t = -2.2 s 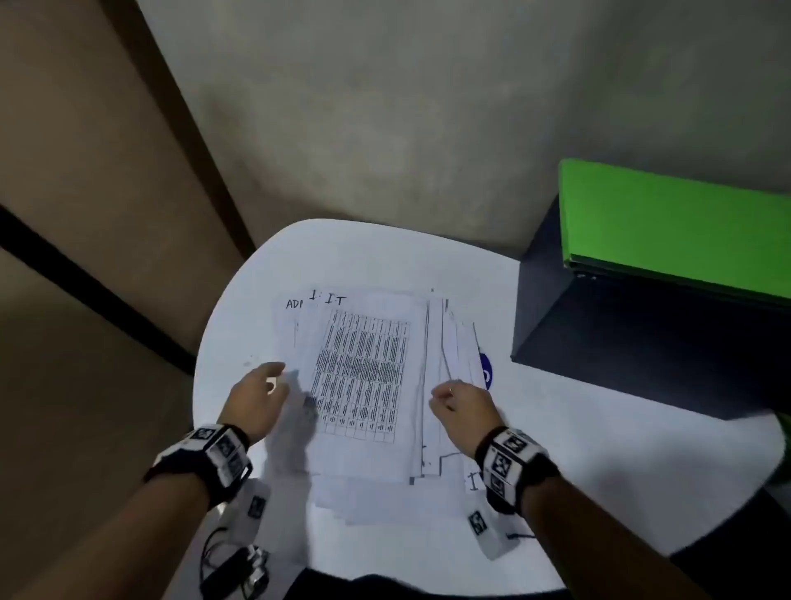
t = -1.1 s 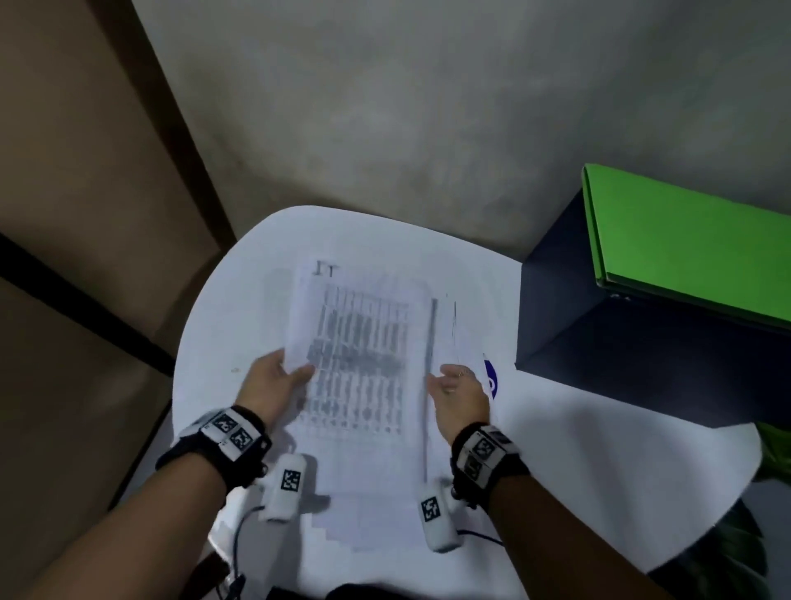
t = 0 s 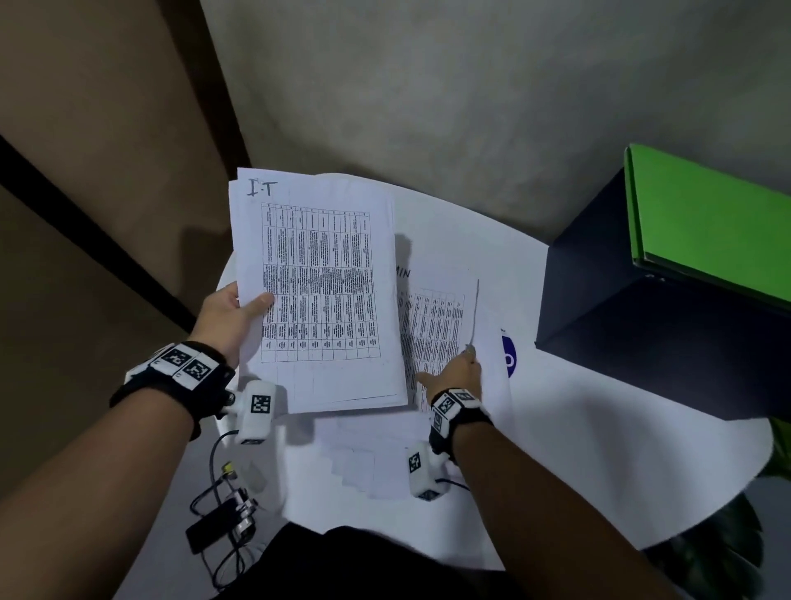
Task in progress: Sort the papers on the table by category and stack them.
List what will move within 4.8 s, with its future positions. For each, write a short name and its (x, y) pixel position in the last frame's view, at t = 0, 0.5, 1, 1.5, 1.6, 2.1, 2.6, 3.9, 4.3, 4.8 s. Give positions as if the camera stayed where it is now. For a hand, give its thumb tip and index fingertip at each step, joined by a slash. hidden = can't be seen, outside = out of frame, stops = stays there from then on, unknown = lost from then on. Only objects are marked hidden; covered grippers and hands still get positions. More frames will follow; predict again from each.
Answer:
stack of printed papers: (319, 292) (319, 309) (333, 355) (375, 354) (380, 359) (335, 332) (336, 331) (382, 356) (391, 286) (393, 297)
printed sheets headed ADMIN: (435, 334) (438, 338) (497, 255) (400, 342) (393, 349) (339, 323) (341, 322) hidden hidden hidden
printed sheets headed I.T: hidden hidden hidden hidden hidden (438, 337) (443, 325) (386, 344) hidden hidden
left hand: (272, 296)/(275, 288) (271, 310)/(272, 301) (292, 341)/(270, 347) (297, 312)/(316, 339) (317, 320)/(320, 341) (290, 324)/(258, 313) (288, 324)/(255, 314) (340, 340)/(311, 334) (315, 305)/(310, 274) (342, 311)/(331, 280)
right hand: (421, 375)/(474, 353) (436, 371)/(476, 343) (543, 302)/(549, 283) (442, 349)/(464, 328) (441, 365)/(451, 334) (423, 378)/(470, 362) (447, 363)/(469, 351) (440, 377)/(452, 360) (441, 312)/(477, 286) (443, 307)/(454, 293)

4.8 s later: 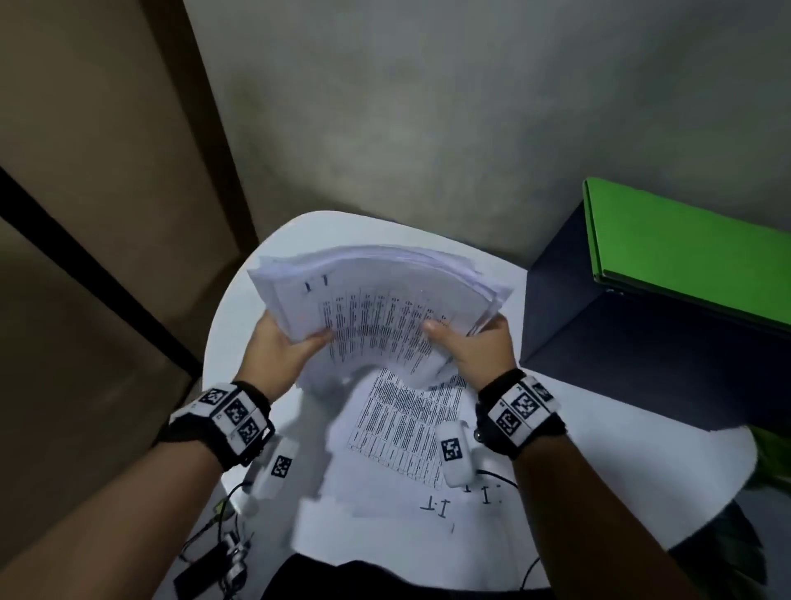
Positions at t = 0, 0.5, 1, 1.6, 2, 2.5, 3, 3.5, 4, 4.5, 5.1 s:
stack of printed papers: (377, 315) (381, 298) (320, 310) (308, 335) (328, 359) (336, 412) (369, 407) (355, 403) (357, 402) (344, 465) (352, 390)
printed sheets marked I.T at the bottom: (402, 427) (402, 427) (446, 396) (438, 391) (447, 378) (464, 301) (373, 400) hidden hidden hidden hidden
printed sheets marked I.T at the bottom: hidden hidden hidden hidden hidden hidden (457, 375) (445, 377) (466, 350) (404, 352) (354, 393)
left hand: (331, 331)/(320, 303) (334, 312)/(326, 303) (284, 322)/(272, 316) (279, 343)/(266, 332) (291, 356)/(270, 369) (321, 381)/(304, 384) (312, 382)/(288, 376) (301, 377)/(279, 365) (302, 377)/(285, 371) (298, 352)/(300, 372) (311, 378)/(296, 368)
right hand: (423, 323)/(432, 310) (422, 364)/(457, 356) (430, 411)/(490, 390) (428, 422)/(453, 409) (466, 394)/(483, 380) (501, 311)/(517, 299) (441, 394)/(478, 375) (437, 402)/(476, 396) (490, 346)/(505, 347) (451, 330)/(469, 324) (471, 385)/(509, 374)

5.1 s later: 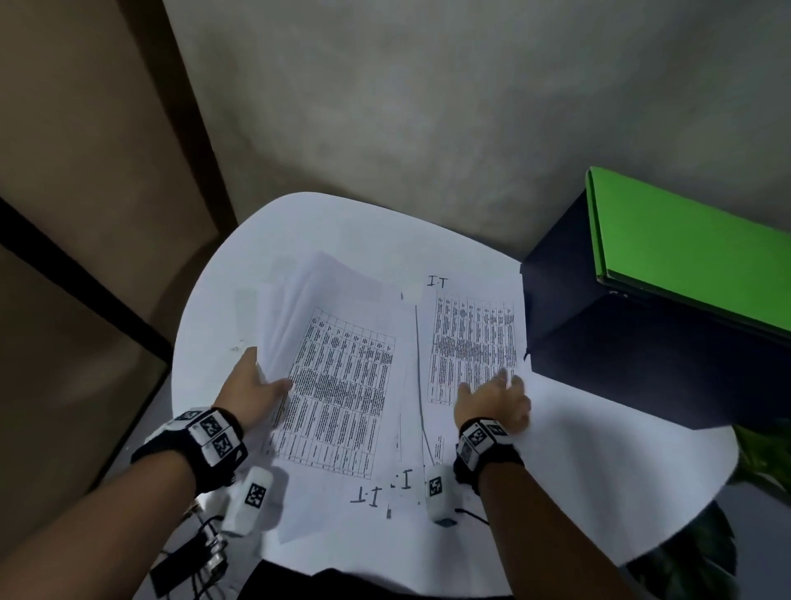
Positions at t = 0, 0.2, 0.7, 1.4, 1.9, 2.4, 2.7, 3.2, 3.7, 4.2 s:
stack of printed papers: (336, 390) (336, 390) (337, 395) (331, 393) (327, 390) (328, 391) (328, 391) (344, 387) (337, 285) (334, 310)
printed sheet headed IT: (472, 346) (472, 347) (482, 322) (334, 384) hidden hidden hidden hidden hidden hidden
printed sheets headed I.T: hidden hidden hidden (444, 362) (438, 356) (444, 372) (497, 279) (340, 372) hidden hidden
left hand: (292, 377)/(276, 366) (288, 379)/(282, 366) (289, 382)/(276, 375) (299, 364)/(274, 365) (292, 373)/(271, 365) (288, 373)/(265, 361) (289, 373)/(260, 355) (299, 347)/(286, 361) (262, 318)/(257, 291) (295, 350)/(289, 320)
right hand: (461, 384)/(501, 374) (475, 380)/(532, 377) (498, 306)/(499, 301) (390, 384)/(403, 395) (413, 389)/(463, 373) (476, 369)/(487, 356) (573, 277)/(579, 276) (404, 380)/(434, 353) (393, 322)/(407, 310) (393, 327)/(409, 312)

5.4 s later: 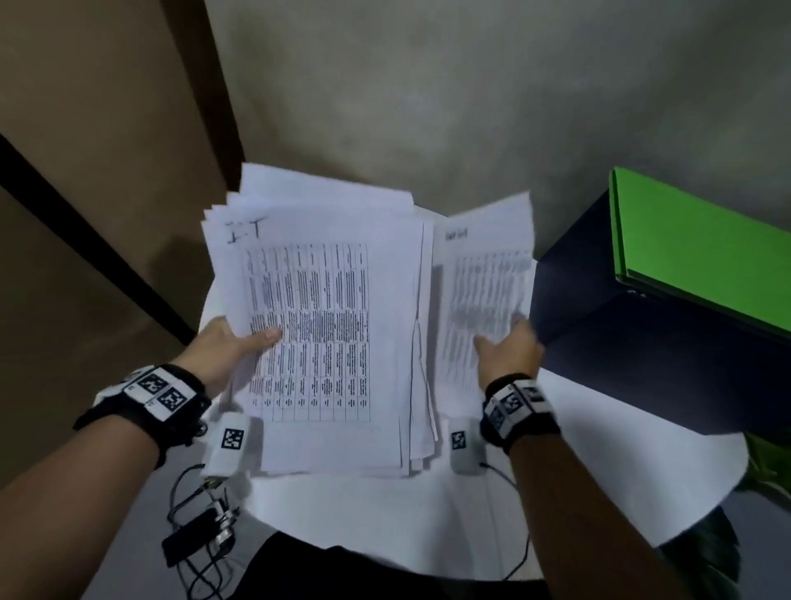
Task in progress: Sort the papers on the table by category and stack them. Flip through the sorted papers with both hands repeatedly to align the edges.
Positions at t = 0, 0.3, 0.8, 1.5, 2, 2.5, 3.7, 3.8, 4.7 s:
stack of printed papers: (321, 324) (370, 388) (382, 386) (396, 374) (440, 287) (431, 304) (420, 311) (419, 312) (423, 322)
printed sheets headed Task List: (484, 303) (558, 224) (415, 389) hidden hidden hidden hidden hidden hidden
left hand: (286, 331)/(272, 337) (340, 370)/(317, 385) (326, 344)/(306, 351) (348, 328)/(330, 330) (357, 271)/(363, 247) (367, 288)/(364, 271) (333, 197)/(333, 205) (339, 196)/(332, 198) (363, 237)/(335, 212)
right hand: (482, 336)/(514, 317) (522, 274)/(562, 254) (440, 391)/(475, 381) (428, 362)/(467, 339) (491, 294)/(499, 284) (502, 287)/(543, 253) (529, 276)/(533, 258) (516, 275)/(550, 250) (507, 280)/(515, 272)

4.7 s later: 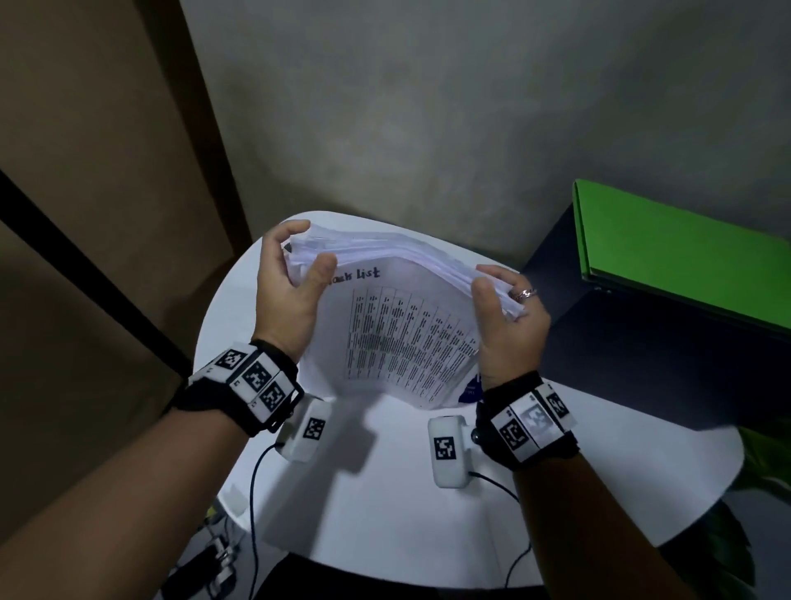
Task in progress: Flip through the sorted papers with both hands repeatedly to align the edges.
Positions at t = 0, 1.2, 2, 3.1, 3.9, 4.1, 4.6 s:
stack of printed papers: (398, 322) (398, 326) (395, 321) (406, 314) (384, 206) (401, 194) (415, 319)
left hand: (336, 246)/(313, 228) (356, 312)/(334, 263) (343, 288)/(329, 261) (344, 295)/(289, 240) (289, 228)/(283, 216) (305, 251)/(312, 242) (369, 269)/(363, 246)
right hand: (470, 278)/(480, 272) (442, 317)/(482, 275) (472, 273)/(513, 246) (445, 294)/(460, 289) (458, 269)/(498, 282) (491, 242)/(495, 239) (480, 299)/(490, 286)

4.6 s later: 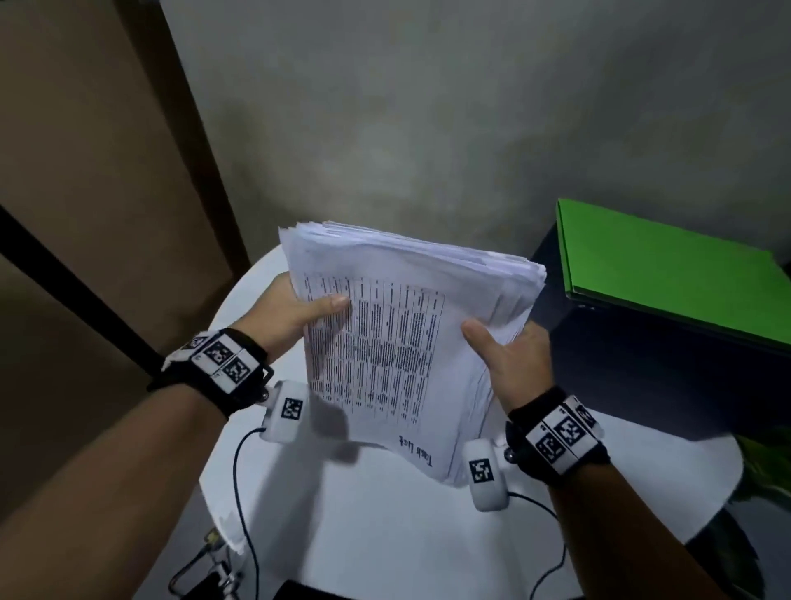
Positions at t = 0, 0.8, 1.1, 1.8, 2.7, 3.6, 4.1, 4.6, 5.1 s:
stack of printed papers: (402, 344) (400, 336) (400, 334) (402, 340) (401, 350) (403, 342) (399, 347) (388, 327) (371, 317)
left hand: (355, 298)/(350, 275) (330, 267)/(328, 261) (336, 261)/(327, 250) (365, 306)/(328, 247) (361, 320)/(342, 285) (340, 283)/(338, 274) (362, 315)/(349, 286) (361, 302)/(353, 274) (321, 306)/(284, 225)
right hand: (463, 322)/(472, 310) (479, 293)/(490, 287) (474, 291)/(472, 284) (455, 319)/(508, 281) (480, 315)/(513, 289) (484, 299)/(490, 296) (457, 330)/(472, 327) (461, 302)/(505, 262) (419, 292)/(429, 290)

